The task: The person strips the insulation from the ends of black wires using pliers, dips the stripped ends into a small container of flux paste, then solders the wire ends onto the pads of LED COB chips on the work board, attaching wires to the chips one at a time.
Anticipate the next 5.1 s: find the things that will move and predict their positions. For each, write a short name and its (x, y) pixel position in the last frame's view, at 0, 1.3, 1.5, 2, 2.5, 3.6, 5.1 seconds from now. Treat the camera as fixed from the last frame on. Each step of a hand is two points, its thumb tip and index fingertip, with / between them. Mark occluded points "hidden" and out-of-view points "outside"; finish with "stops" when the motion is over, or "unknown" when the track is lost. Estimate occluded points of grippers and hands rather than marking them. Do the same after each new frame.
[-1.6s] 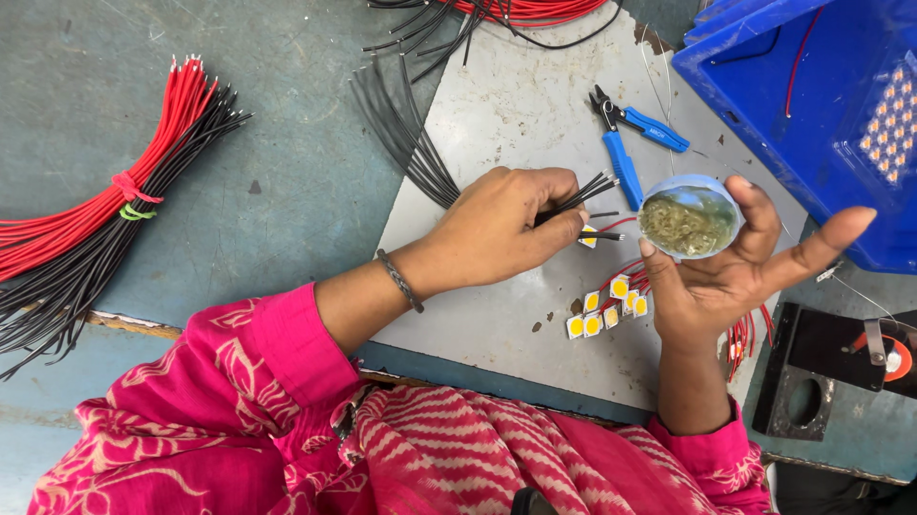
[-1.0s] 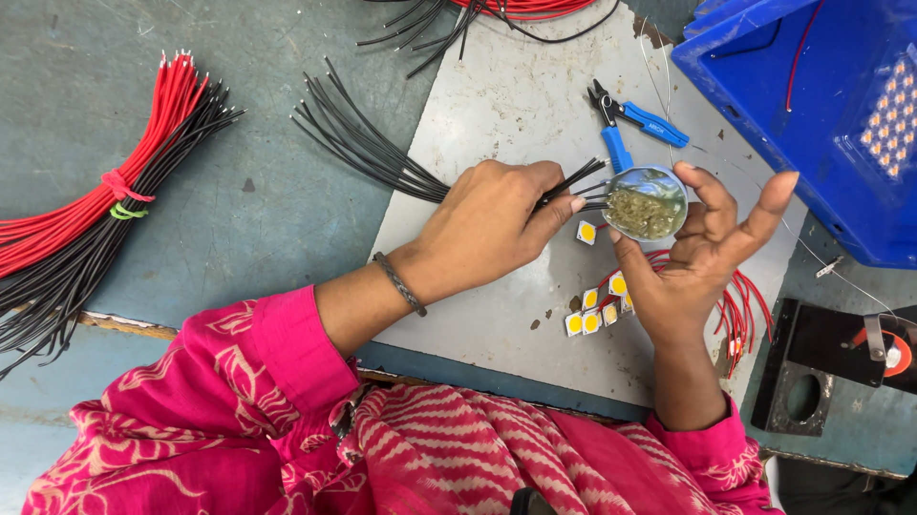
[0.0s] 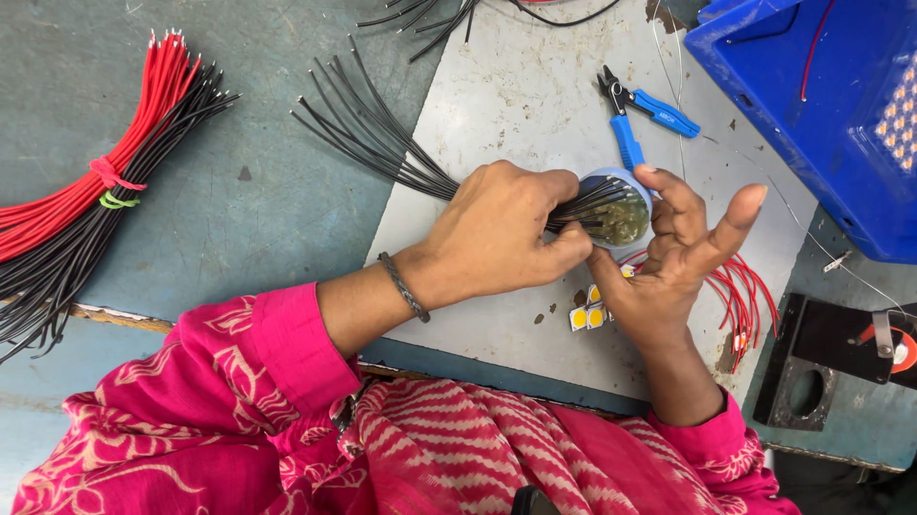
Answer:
small blue cup of flux paste: (613, 210) (600, 207) (599, 209) (601, 208) (606, 209) (593, 218) (632, 198)
left hand: (578, 232)/(556, 212) (578, 238)/(560, 220) (575, 239)/(562, 219) (578, 239)/(562, 219) (581, 240)/(567, 212) (579, 241)/(571, 217) (594, 216)/(571, 215)
right hand: (583, 239)/(754, 205) (578, 239)/(732, 205) (576, 242)/(725, 207) (576, 238)/(729, 200) (582, 239)/(753, 193) (575, 250)/(730, 198) (603, 230)/(780, 173)

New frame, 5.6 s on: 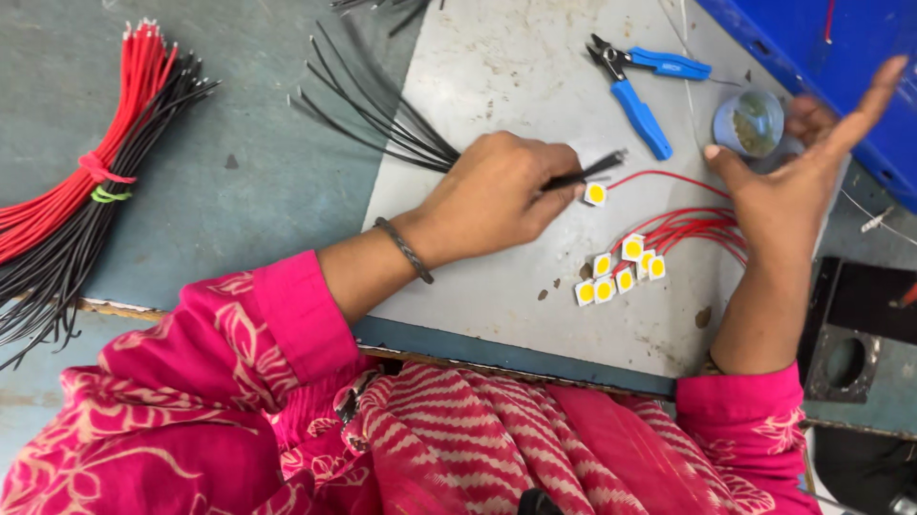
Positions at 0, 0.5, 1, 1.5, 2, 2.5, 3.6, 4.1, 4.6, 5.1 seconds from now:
small bunch of black wires: (449, 160) (454, 142) (457, 151) (463, 171) (460, 174) (462, 187) (460, 173) stops
yellow LED chip with red lead: (595, 193) (595, 193) (580, 212) (577, 219) (579, 220) (578, 224) hidden (576, 225) stops
left hand: (581, 196)/(571, 184) (567, 195)/(564, 177) (553, 234)/(557, 204) (539, 240)/(549, 221) (542, 238)/(544, 224) (544, 256)/(547, 233) (542, 232)/(548, 223) (544, 237)/(552, 220) (541, 248)/(544, 216) (544, 246)/(548, 214)
right hand: (733, 168)/(882, 100) (610, 204)/(609, 189) (592, 225)/(619, 172) (586, 235)/(624, 164) (587, 236)/(622, 163) (590, 224)/(621, 160) outside unknown

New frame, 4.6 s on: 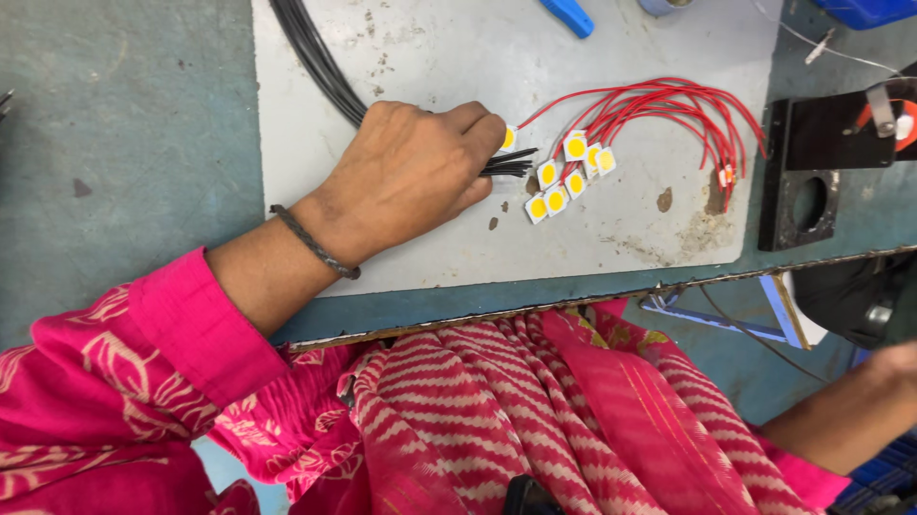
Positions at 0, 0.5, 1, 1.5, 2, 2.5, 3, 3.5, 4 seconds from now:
small bunch of black wires: (355, 113) (365, 115) (377, 120) (382, 132) (383, 138) (383, 140) (383, 145) stops
blue-handled soldering iron: hidden (779, 232) (780, 201) (719, 148) (682, 152) (666, 155) (685, 168) (662, 173) (662, 165)
left hand: (483, 180)/(476, 144) (486, 176)/(480, 140) (480, 161)/(483, 146) (483, 174)/(479, 162) (489, 178)/(482, 165) (492, 186)/(482, 167) (492, 195)/(481, 170) stops

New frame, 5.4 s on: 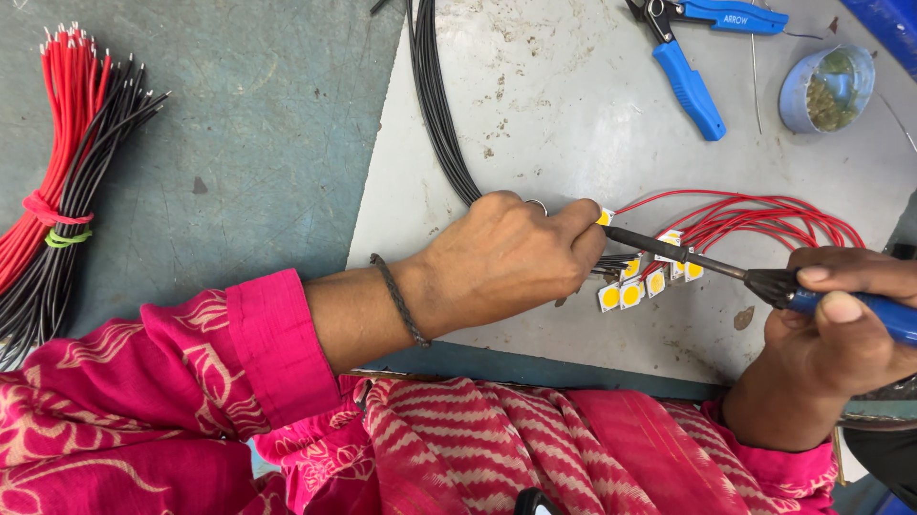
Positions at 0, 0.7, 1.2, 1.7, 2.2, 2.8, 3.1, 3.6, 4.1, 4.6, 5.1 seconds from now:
small bunch of black wires: (470, 195) (470, 194) (471, 196) (466, 150) (482, 154) (482, 159) (479, 157) (474, 171) (439, 253) (440, 273) (440, 278)
blue-handled soldering iron: (777, 288) (776, 290) (853, 277) (786, 247) (762, 221) (738, 194) (740, 205) (715, 221) (662, 238) (765, 273) (765, 333)
yellow LED chip with red lead: (605, 217) (604, 218) (606, 220) (626, 170) (615, 181) (602, 193) stops
yellow LED chip with red lead: (609, 298) (609, 298) (609, 298) (609, 298) (609, 298) (598, 280) (592, 271) (595, 286) (566, 287) stops
left hand: (565, 270)/(560, 243) (566, 271)/(561, 244) (562, 263)/(555, 246) (609, 202)/(598, 179) (605, 221)/(606, 204) (584, 256)/(589, 235) (573, 267)/(570, 241) (579, 280)/(571, 252) (535, 318)/(532, 296) (548, 315)/(539, 305) (544, 311)/(535, 308)
right hand: (851, 297)/(826, 292) (849, 297)/(831, 286) outside/(882, 305) (726, 291)/(784, 286) (642, 266)/(720, 265) (617, 254)/(711, 237) (618, 260)/(709, 249) (610, 284)/(697, 265) (573, 287)/(643, 282) (716, 319)/(777, 304) (810, 344)/(826, 351)

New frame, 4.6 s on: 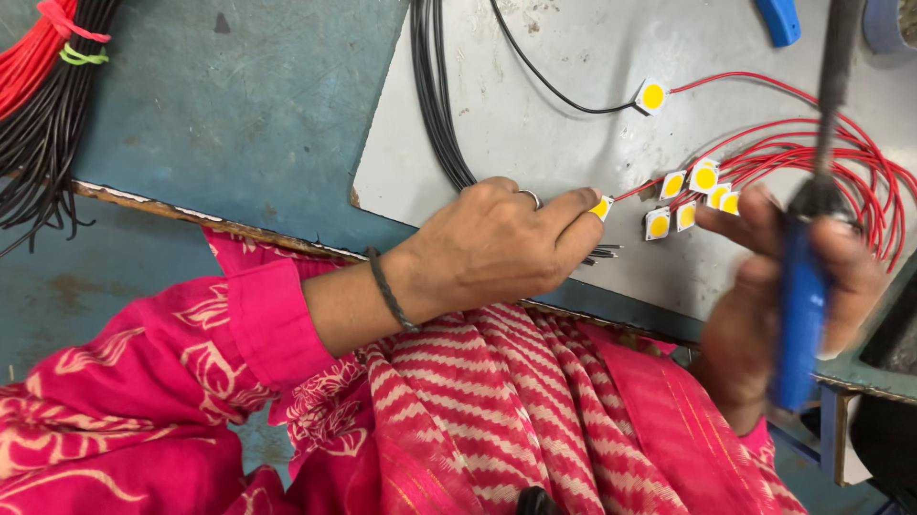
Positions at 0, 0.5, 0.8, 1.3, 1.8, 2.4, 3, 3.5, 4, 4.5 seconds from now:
blue-handled soldering iron: (818, 203) (800, 290) (753, 282) (739, 285) (747, 285) (775, 288) (759, 279) (762, 279) (820, 270) (762, 278)
right hand: (753, 255)/(827, 238) (849, 302)/(866, 310) (821, 297)/(809, 287) (797, 302)/(787, 295) (806, 297)/(795, 301) (819, 300)/(817, 303) (810, 285)/(806, 293) (823, 290)/(822, 281) (899, 291)/(864, 277) (831, 290)/(818, 290)

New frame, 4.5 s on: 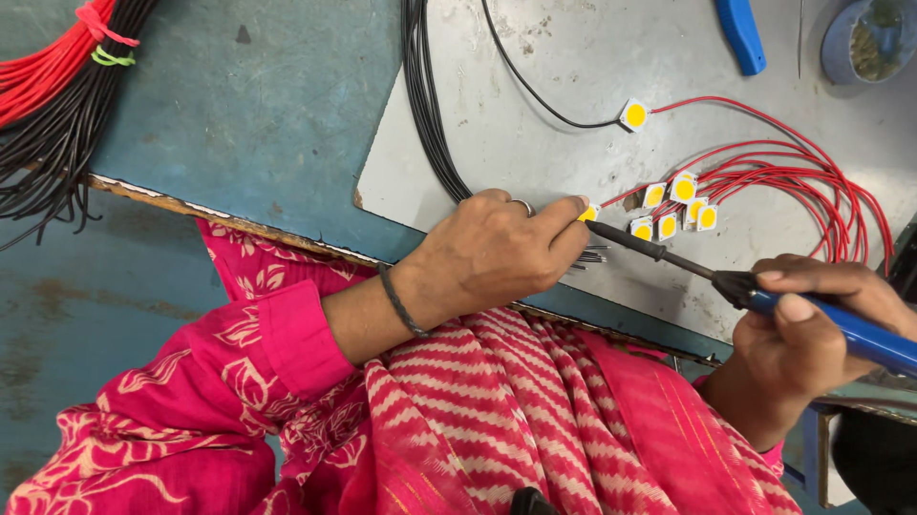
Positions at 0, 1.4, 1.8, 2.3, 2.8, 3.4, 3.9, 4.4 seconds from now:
blue-handled soldering iron: (741, 289) (707, 173) (684, 203) (691, 205) (858, 323) (723, 302) (743, 313) (807, 299)
yellow LED chip with red lead: (642, 229) (597, 213) (584, 236) stops
left hand: (560, 240)/(550, 238) (557, 256)/(563, 237) (556, 268)/(560, 247) (556, 257)/(547, 253) (558, 256)/(545, 254) (553, 261)/(544, 256) (558, 256)/(548, 253) (562, 257)/(562, 244)
right hand: (804, 300)/(792, 300) (603, 227)/(672, 214) (587, 248)/(657, 238) (600, 251)/(678, 240) (911, 364)/(860, 352) (770, 300)/(764, 302) (789, 319)/(782, 324) (856, 325)/(856, 299)

